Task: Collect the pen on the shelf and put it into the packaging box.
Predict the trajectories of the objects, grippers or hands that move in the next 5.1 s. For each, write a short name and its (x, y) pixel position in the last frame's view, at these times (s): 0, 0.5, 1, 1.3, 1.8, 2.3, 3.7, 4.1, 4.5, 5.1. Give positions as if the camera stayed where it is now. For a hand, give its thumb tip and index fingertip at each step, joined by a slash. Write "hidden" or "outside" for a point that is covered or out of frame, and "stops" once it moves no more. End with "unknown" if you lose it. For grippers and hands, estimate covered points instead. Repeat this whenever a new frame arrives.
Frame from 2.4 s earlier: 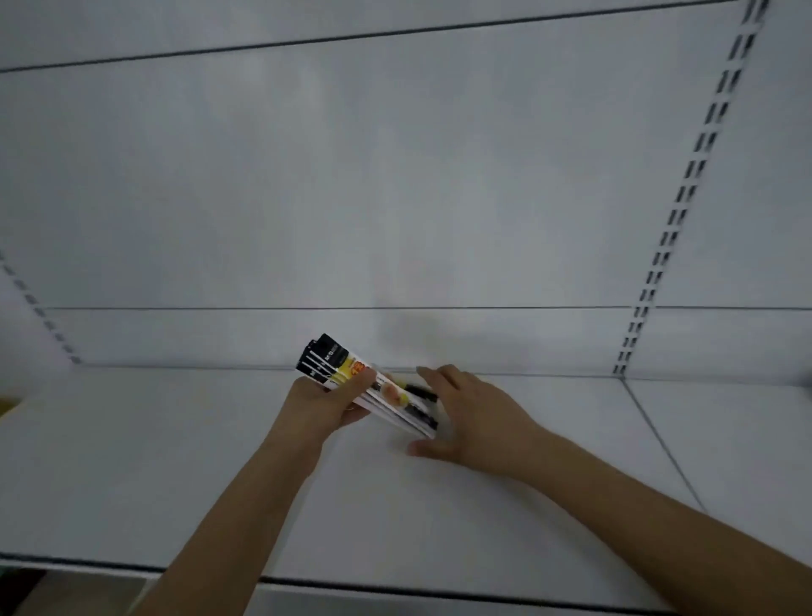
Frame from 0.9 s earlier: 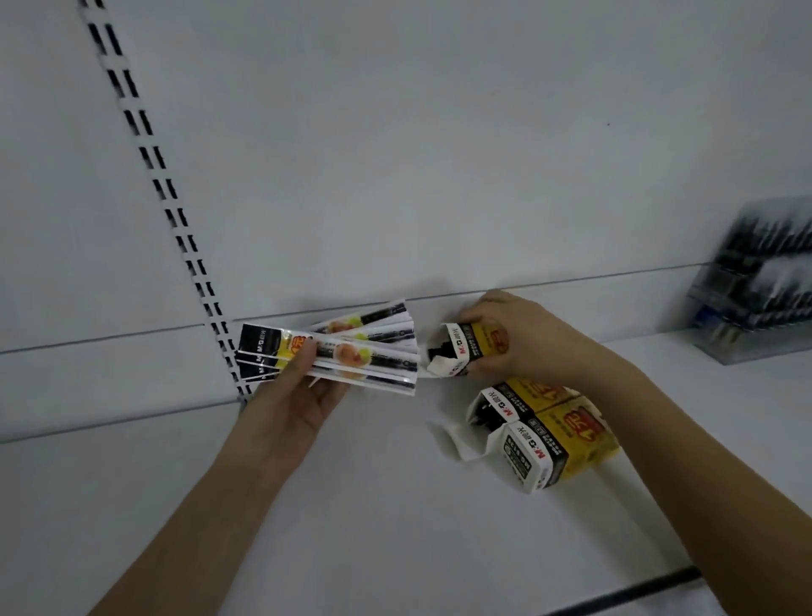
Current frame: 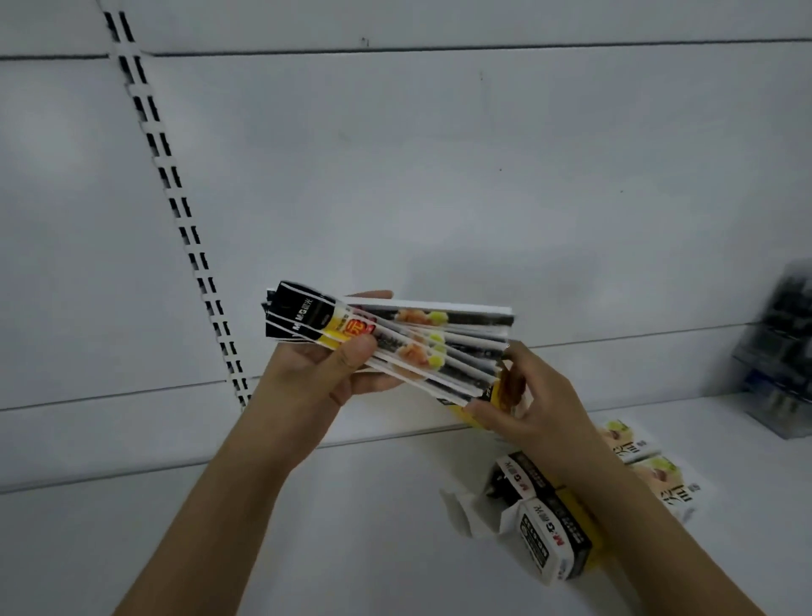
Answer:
bundle of packaged pen refills: (391, 340) (383, 312) (357, 347) (347, 338) (356, 332) (366, 358) (414, 266) (512, 247) (562, 268) (514, 271)
yellow and white pen refill box: (495, 396) (478, 386) (477, 392) (482, 389) (481, 389) (479, 394) (454, 401) (445, 407) (451, 425) (452, 423)
left hand: (375, 326)/(386, 291) (376, 313)/(379, 278) (363, 356)/(364, 326) (340, 350)/(342, 310) (349, 346)/(346, 305) (363, 370)/(369, 332) (439, 309)/(456, 312) (445, 354)/(429, 324) (467, 397)/(455, 344) (445, 396)/(432, 345)
right hand: (459, 403)/(474, 355) (467, 402)/(476, 349) (463, 403)/(467, 356) (468, 401)/(470, 353) (465, 402)/(470, 354) (465, 403)/(465, 352) (396, 291)/(395, 251) (497, 238)/(475, 237) (586, 247)/(540, 244) (492, 266)/(456, 285)

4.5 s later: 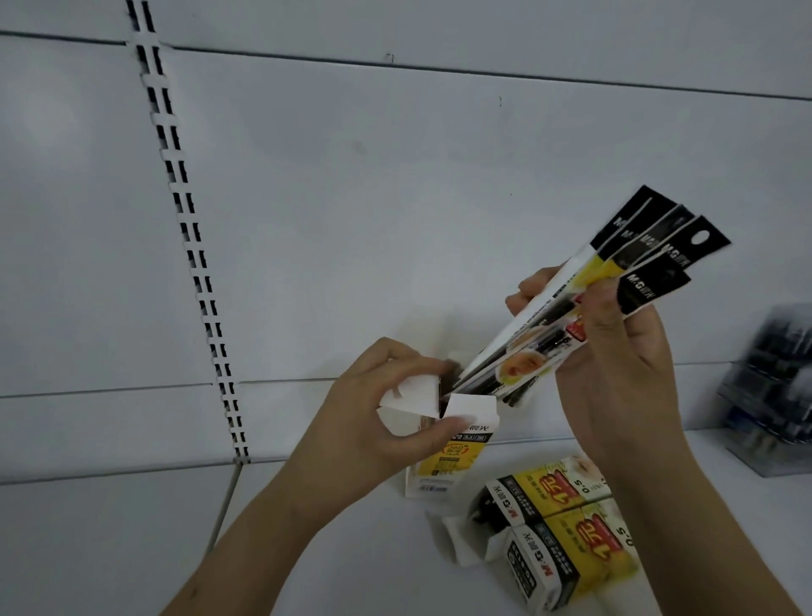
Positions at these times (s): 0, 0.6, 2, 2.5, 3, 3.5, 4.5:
bundle of packaged pen refills: (577, 298) (528, 297) (444, 302) (433, 292) (459, 294) (478, 319) (578, 343)
yellow and white pen refill box: (449, 447) (450, 445) (439, 444) (432, 432) (434, 425) (443, 437) (438, 473)
left hand: (468, 420)/(457, 365) (445, 417)/(434, 364) (432, 393)/(422, 376) (422, 315)/(423, 334) (415, 321)/(424, 338) (450, 384)/(430, 343) (450, 439)/(448, 390)
right hand: (603, 281)/(557, 273) (508, 292)/(466, 306) (414, 363)/(422, 326) (438, 334)/(456, 339) (434, 302)/(456, 310) (429, 323)/(436, 310) (578, 254)/(547, 276)

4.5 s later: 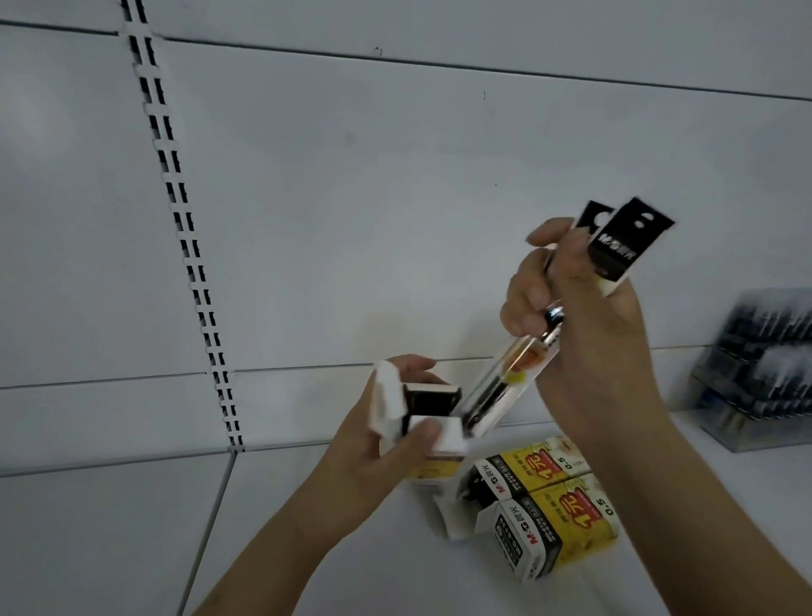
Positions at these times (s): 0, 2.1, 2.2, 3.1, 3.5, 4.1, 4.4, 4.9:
bundle of packaged pen refills: (556, 318) (527, 269) (511, 271) (457, 280) (426, 277) (399, 341) (387, 359) (400, 373)
yellow and white pen refill box: (429, 447) (390, 471) (387, 475) (386, 472) (384, 469) (383, 470) (378, 469) (386, 475)
left hand: (439, 414)/(437, 371) (380, 398)/(405, 353) (380, 399)/(406, 356) (372, 392)/(399, 360) (368, 388)/(395, 356) (365, 389)/(392, 352) (359, 386)/(391, 352) (372, 391)/(400, 360)
right hand: (555, 235)/(527, 256) (548, 188)/(521, 180) (517, 196)/(495, 186) (411, 281)/(425, 315) (385, 272)/(402, 294) (383, 314)/(398, 323) (365, 355)/(389, 361) (389, 365)/(407, 376)

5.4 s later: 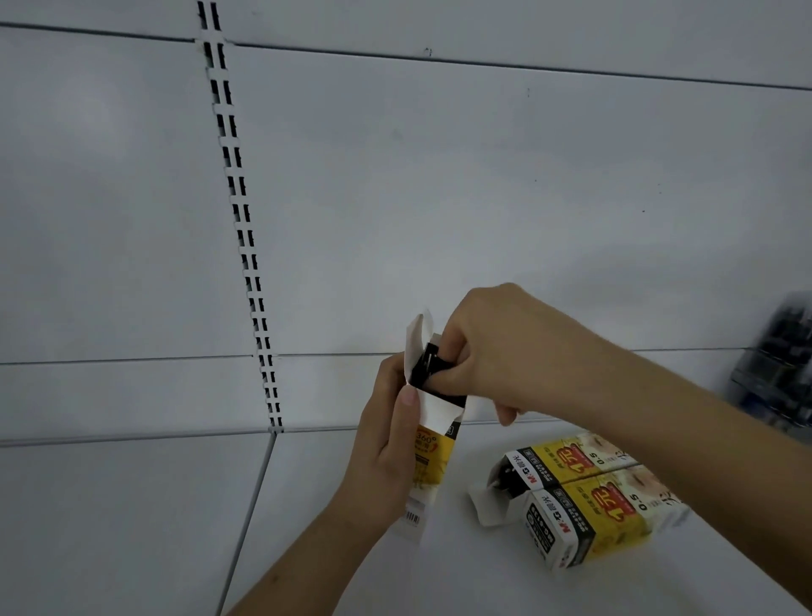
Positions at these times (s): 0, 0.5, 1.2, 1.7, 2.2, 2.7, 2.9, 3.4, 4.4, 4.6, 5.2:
yellow and white pen refill box: (430, 453) (423, 459) (418, 452) (393, 440) (422, 441) (429, 440) (428, 440) (424, 443) (414, 444) stops
left hand: (417, 379)/(452, 359) (409, 377)/(444, 362) (411, 379)/(445, 351) (394, 353)/(420, 336) (401, 350)/(430, 338) (422, 359)/(443, 343) (439, 383)/(442, 346) (420, 367)/(425, 336) (401, 360)/(418, 347) (398, 359)/(422, 349) (399, 367)/(421, 362)
right hand: (424, 365)/(450, 385) (418, 362)/(435, 368) (441, 360)/(449, 361) (402, 401)/(389, 355) (425, 353)/(428, 359) (433, 338)/(409, 324) (448, 332)/(426, 323) (434, 346)/(424, 340) (434, 357)/(431, 355) (434, 357)/(433, 355) (449, 380)/(433, 373)

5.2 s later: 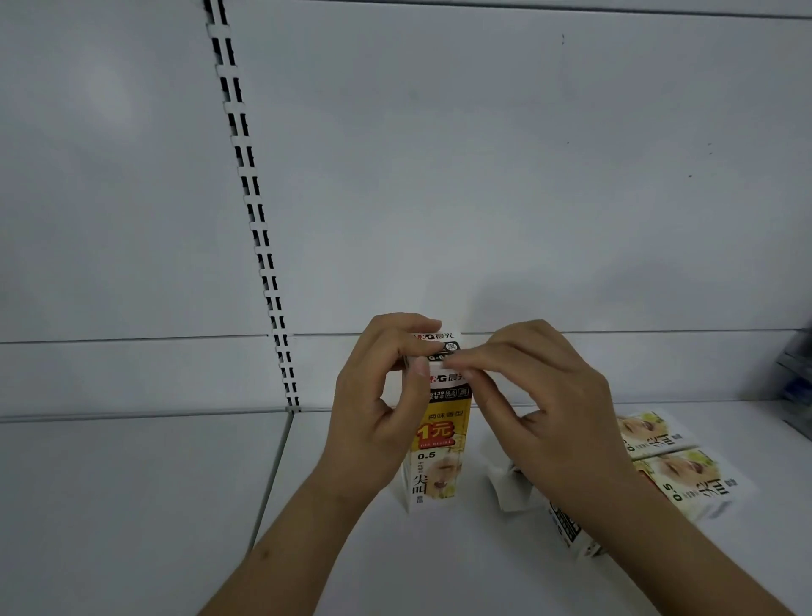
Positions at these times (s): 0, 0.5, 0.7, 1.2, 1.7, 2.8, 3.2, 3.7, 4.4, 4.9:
yellow and white pen refill box: (436, 429) (434, 425) (435, 419) (414, 371) (536, 396) (567, 408) stops
yellow and white pen refill box: (624, 436) (624, 436) (624, 436) (624, 436) (624, 436) (561, 388) (458, 415) (412, 415) stops
left hand: (417, 347)/(441, 343) (419, 344)/(432, 344) (431, 349)/(434, 336) (401, 335)/(378, 308) (520, 418)/(497, 382) (468, 381)/(464, 401) (434, 307)/(467, 307) (383, 317)/(421, 299) (388, 320)/(416, 314) (400, 336)/(426, 324)
right hand: (471, 361)/(453, 354) (435, 381)/(444, 352) (404, 423)/(449, 334) (408, 433)/(434, 383) (570, 401)/(542, 353) (512, 406)/(516, 373) (443, 363)/(475, 328) (419, 361)/(413, 334) (417, 380)/(425, 333) (429, 379)/(435, 322)

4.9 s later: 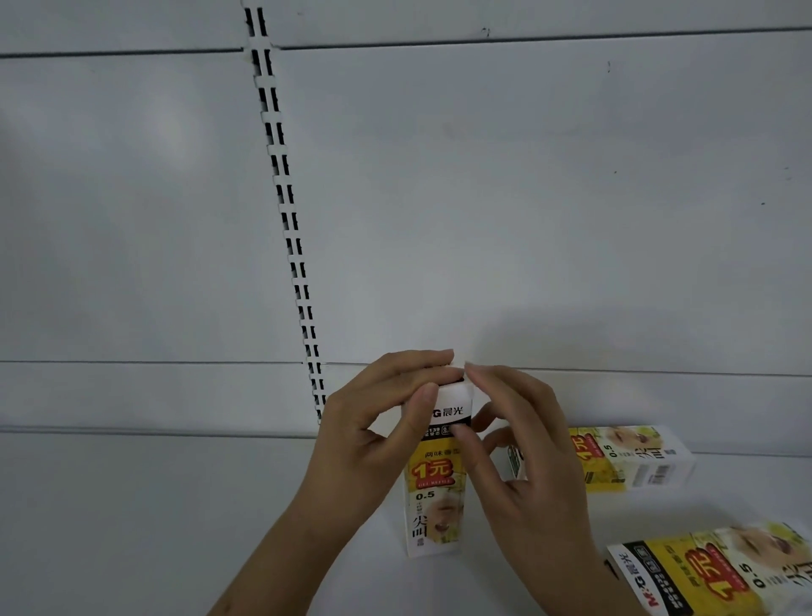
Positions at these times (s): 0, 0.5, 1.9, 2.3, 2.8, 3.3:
yellow and white pen refill box: (435, 467) (432, 469) (615, 485) (608, 511) (623, 488) (623, 488)
yellow and white pen refill box: (717, 573) (717, 573) (717, 573) (717, 573) (708, 596) (659, 542)
left hand: (428, 378)/(457, 364) (422, 399)/(437, 376) (484, 507)/(484, 466) (485, 509)/(485, 465) (507, 516)/(500, 452) (584, 576)/(532, 450)
right hand: (459, 425)/(466, 364) (449, 440)/(456, 383) (644, 494)/(601, 455) (636, 516)/(624, 498) outside/(640, 527) (690, 595)/(736, 452)

